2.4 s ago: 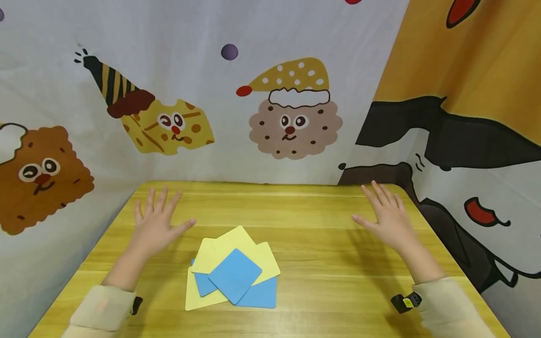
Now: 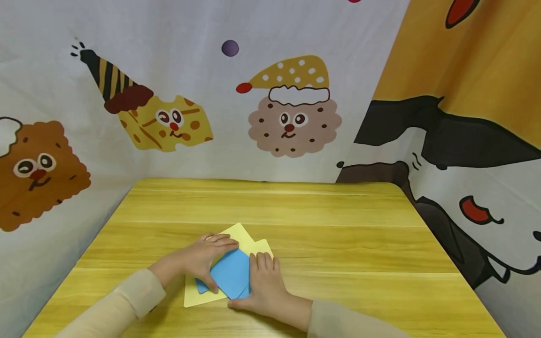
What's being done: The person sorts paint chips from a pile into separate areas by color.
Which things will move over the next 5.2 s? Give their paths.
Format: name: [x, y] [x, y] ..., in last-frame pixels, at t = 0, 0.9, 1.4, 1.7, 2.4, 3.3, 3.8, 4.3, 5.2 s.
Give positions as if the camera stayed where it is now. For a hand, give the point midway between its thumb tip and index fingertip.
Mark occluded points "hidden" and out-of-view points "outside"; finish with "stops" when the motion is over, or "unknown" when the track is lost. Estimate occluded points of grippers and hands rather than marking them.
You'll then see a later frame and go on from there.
blue square paint chip: [232, 274] [234, 271] [237, 265] [243, 260] [271, 251] [317, 243] [336, 242] [343, 244] [344, 247]
left hand: [230, 268] [232, 268] [235, 262] [241, 257] [266, 250] [311, 244] [330, 243] [337, 245] [337, 249]
right hand: [240, 280] [243, 278] [247, 271] [255, 265] [282, 255] [330, 245] [348, 244] [355, 245] [355, 248]

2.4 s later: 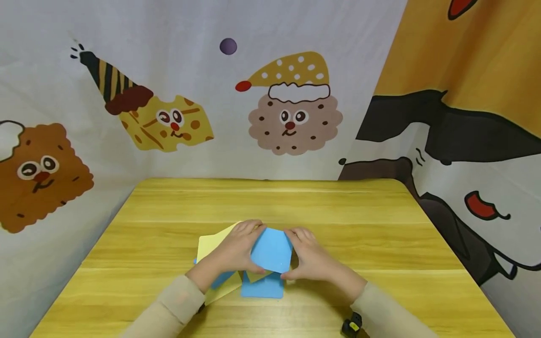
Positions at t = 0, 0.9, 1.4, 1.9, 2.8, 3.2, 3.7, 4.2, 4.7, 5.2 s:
blue square paint chip: [272, 250] [319, 241] [339, 240] [346, 241] stops
left hand: [268, 249] [312, 243] [332, 241] [339, 243] [339, 247] [339, 247] [339, 246] [333, 241] [318, 237] [292, 236]
right hand: [284, 254] [332, 243] [350, 242] [358, 243] [358, 246] [359, 246] [359, 243] [353, 239] [338, 239] [322, 240]

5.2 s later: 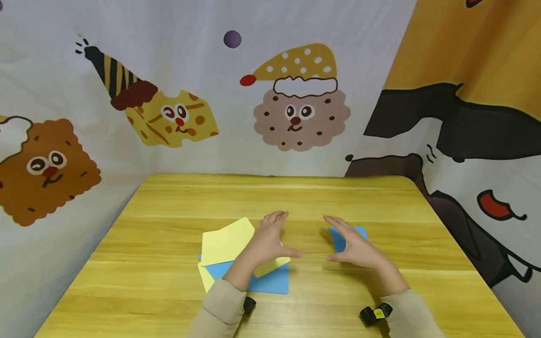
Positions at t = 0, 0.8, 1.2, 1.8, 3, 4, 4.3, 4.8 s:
yellow square paint chip: [238, 235] [238, 235] [238, 235] [238, 235] [240, 241] [245, 240] [253, 236] [274, 229]
left hand: [296, 233] [248, 236] [237, 236] [234, 239] [237, 244] [241, 242] [249, 238] [270, 231]
right hand: [327, 238] [287, 239] [270, 237] [254, 234] [245, 240] [251, 239] [260, 235] [281, 229]

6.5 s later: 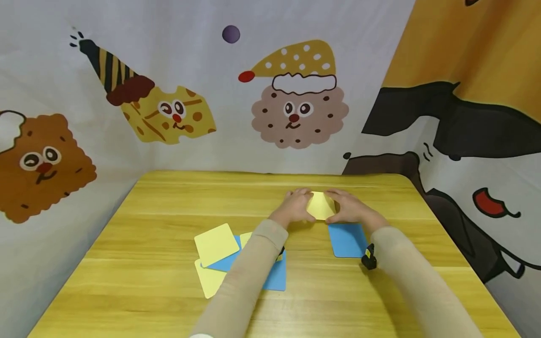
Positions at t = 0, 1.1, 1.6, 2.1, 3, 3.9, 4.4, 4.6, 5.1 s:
yellow square paint chip: [320, 206] [334, 207] stops
yellow square paint chip: [247, 239] [247, 239] [247, 239] [247, 239] [247, 239] [247, 239] [247, 239] [247, 239] [265, 247]
left hand: [316, 207] [329, 209] unknown
right hand: [326, 207] [341, 206] [342, 207] [343, 204] [337, 213] [307, 232] [282, 243] [276, 244] [271, 246]

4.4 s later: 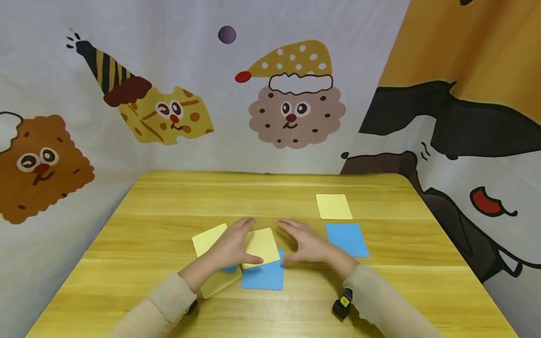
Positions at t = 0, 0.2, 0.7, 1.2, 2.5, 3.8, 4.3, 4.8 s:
yellow square paint chip: [261, 247] [261, 247] [257, 247] [260, 250] [265, 253] [308, 222] [326, 212] [332, 207]
left hand: [261, 241] [256, 248] [252, 251] [253, 251] [258, 256] [302, 223] [319, 213] [326, 208]
right hand: [280, 243] [273, 244] [268, 246] [268, 247] [270, 250] [318, 221] [335, 213] [340, 207]

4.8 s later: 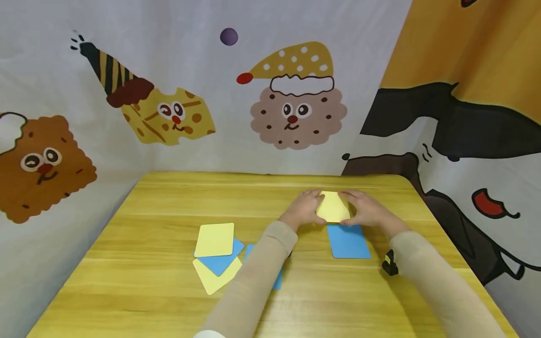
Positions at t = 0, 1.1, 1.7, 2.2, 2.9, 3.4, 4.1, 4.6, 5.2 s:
blue square paint chip: [277, 277] [277, 277] [277, 277] [277, 277] [277, 277] [277, 277] [277, 277] [265, 264] [265, 267]
right hand: [341, 208] [348, 208] [346, 209] [346, 205] [336, 214] [315, 229] [285, 263] [276, 271] [275, 272]

